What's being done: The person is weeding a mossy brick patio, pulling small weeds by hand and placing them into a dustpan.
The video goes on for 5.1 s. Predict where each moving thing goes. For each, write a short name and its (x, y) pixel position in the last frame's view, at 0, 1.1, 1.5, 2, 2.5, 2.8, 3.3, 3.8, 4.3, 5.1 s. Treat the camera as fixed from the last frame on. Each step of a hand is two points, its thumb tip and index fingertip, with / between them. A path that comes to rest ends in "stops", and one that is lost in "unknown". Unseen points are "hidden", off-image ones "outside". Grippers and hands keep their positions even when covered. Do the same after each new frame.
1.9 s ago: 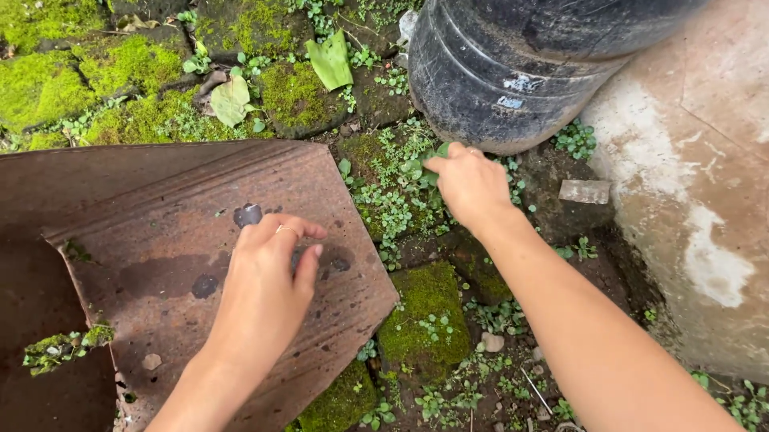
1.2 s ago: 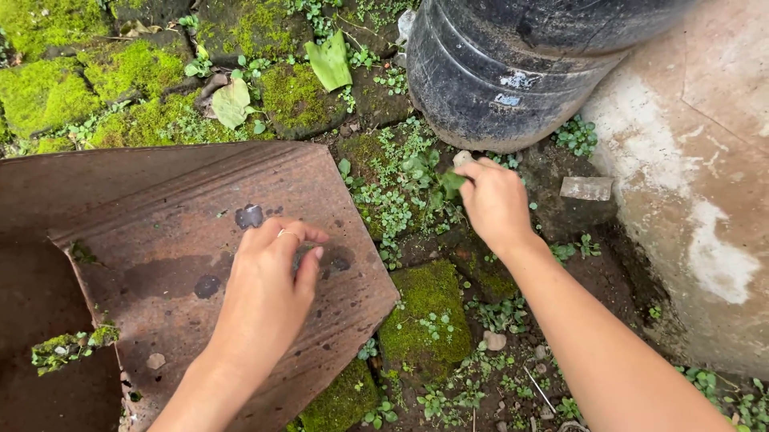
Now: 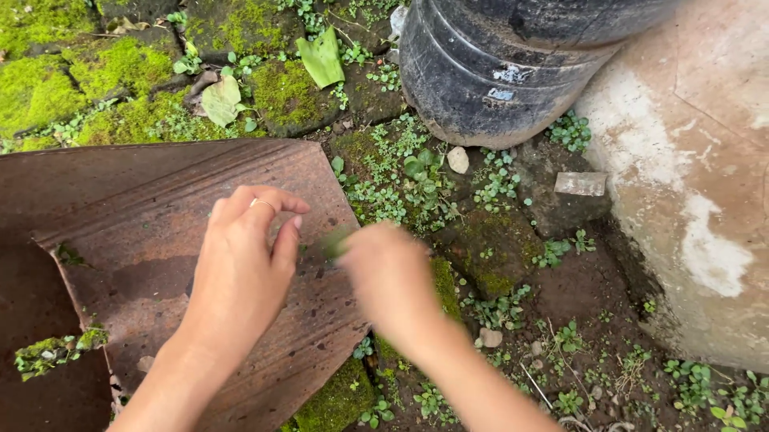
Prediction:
broad-leaved weed sprig: (335, 244) (168, 272) stops
leafy weed clump: (423, 198) (418, 203) (342, 245) (240, 302) stops
small-leaved weed clump: (497, 310) (497, 310) (497, 310) (497, 310) (497, 310) (499, 312) (521, 327) (509, 285) (461, 284) (345, 276)
left hand: (292, 224)/(298, 213) (294, 228)/(298, 220) (300, 216)/(303, 197) (342, 234)/(345, 218) (447, 282)/(455, 268) (462, 293)/(471, 280) (456, 284)/(464, 271) (466, 275)/(478, 256) (441, 274)/(444, 265) (342, 254)/(341, 214)
right hand: (365, 245)/(363, 263) (425, 204)/(422, 212) (282, 319)/(287, 268) (525, 278)/(518, 268) (490, 315)/(518, 298) (504, 303)/(507, 304) (533, 329)/(533, 332) (524, 286)/(525, 284) (488, 279)/(486, 259) (542, 344)/(547, 329)

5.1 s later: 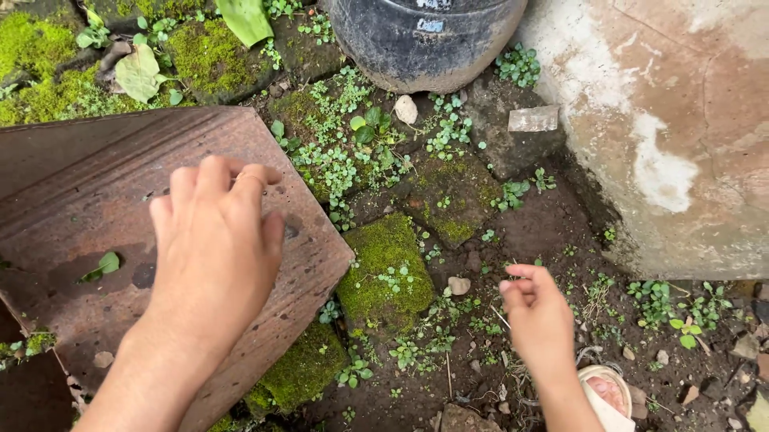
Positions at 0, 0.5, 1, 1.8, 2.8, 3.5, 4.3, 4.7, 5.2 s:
small-leaved weed clump: (297, 239) (248, 242) stops
small green weed tuft: (574, 300) (574, 300) (540, 262) (560, 229) (159, 267) stops
tiny round-leaved weed sprig: hidden hidden hidden hidden hidden (455, 118) (455, 118) (448, 119) (443, 142)
left hand: (274, 220)/(267, 178) (362, 213)/(366, 189) (413, 224)/(418, 204) (426, 219)/(431, 200) (417, 180)/(422, 153) (429, 178)/(433, 152) (322, 212)/(323, 182) (305, 219)/(306, 188) (309, 212)/(309, 185)
right hand: (507, 287)/(511, 272) (577, 292)/(577, 284) (530, 271)/(538, 265) (564, 240)/(568, 243) (432, 226)/(421, 208) (583, 147)/(566, 127) (442, 144)/(464, 141) (452, 135)/(458, 142) (445, 136)/(451, 141)

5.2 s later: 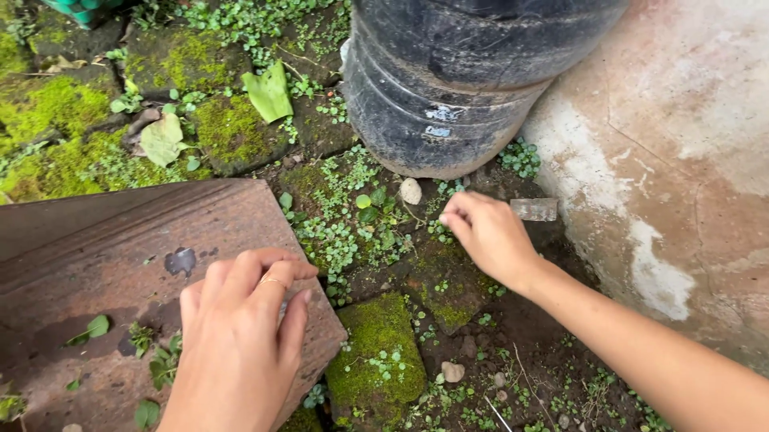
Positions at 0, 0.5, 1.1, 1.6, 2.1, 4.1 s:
left hand: (301, 301)/(305, 273) (242, 304)/(241, 273) (223, 315)/(217, 283) (224, 315)/(222, 281) (202, 322)/(198, 293) unknown
right hand: (445, 218)/(450, 223) (340, 299)/(352, 301) (342, 360)/(348, 354) (351, 251)/(357, 241) (346, 238)/(351, 236) (241, 303)/(250, 294)

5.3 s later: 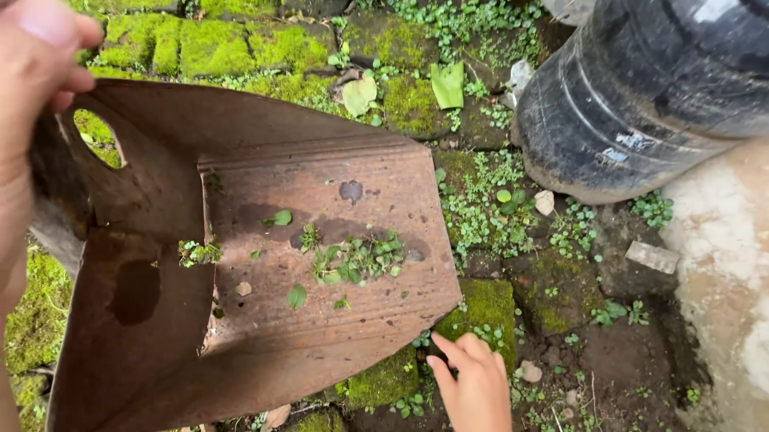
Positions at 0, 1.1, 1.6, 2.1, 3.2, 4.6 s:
small blue-green weed sprig: (422, 340) (393, 282) (367, 292) (367, 292) (367, 292) hidden
tiny pale green weed: hidden hidden (462, 410) (462, 396) (498, 332) hidden
left hand: (54, 41)/(94, 50) (141, 69)/(136, 67) unknown
right hand: (431, 361)/(434, 337) (443, 275)/(449, 236) (539, 380)/(536, 377) (454, 412)/(473, 409) (505, 340)/(518, 345) outside

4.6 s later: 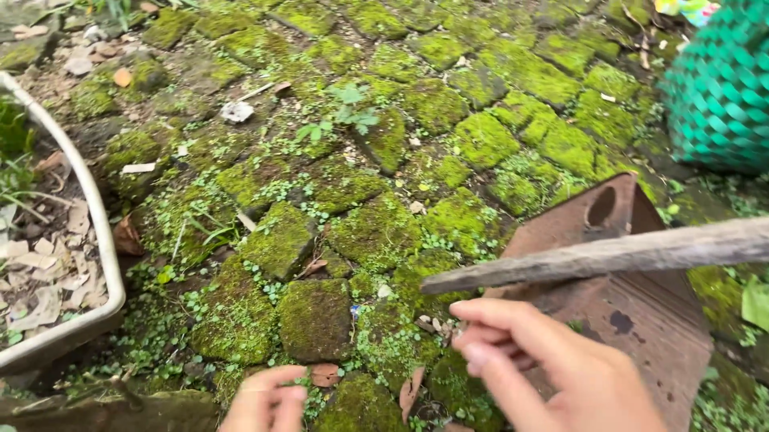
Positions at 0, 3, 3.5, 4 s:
dark green weed bunch: hidden (303, 393) (335, 369) hidden
right hand: (484, 351)/(473, 309) (315, 398)/(318, 394) (351, 360)/(354, 352) (409, 356)/(415, 347)

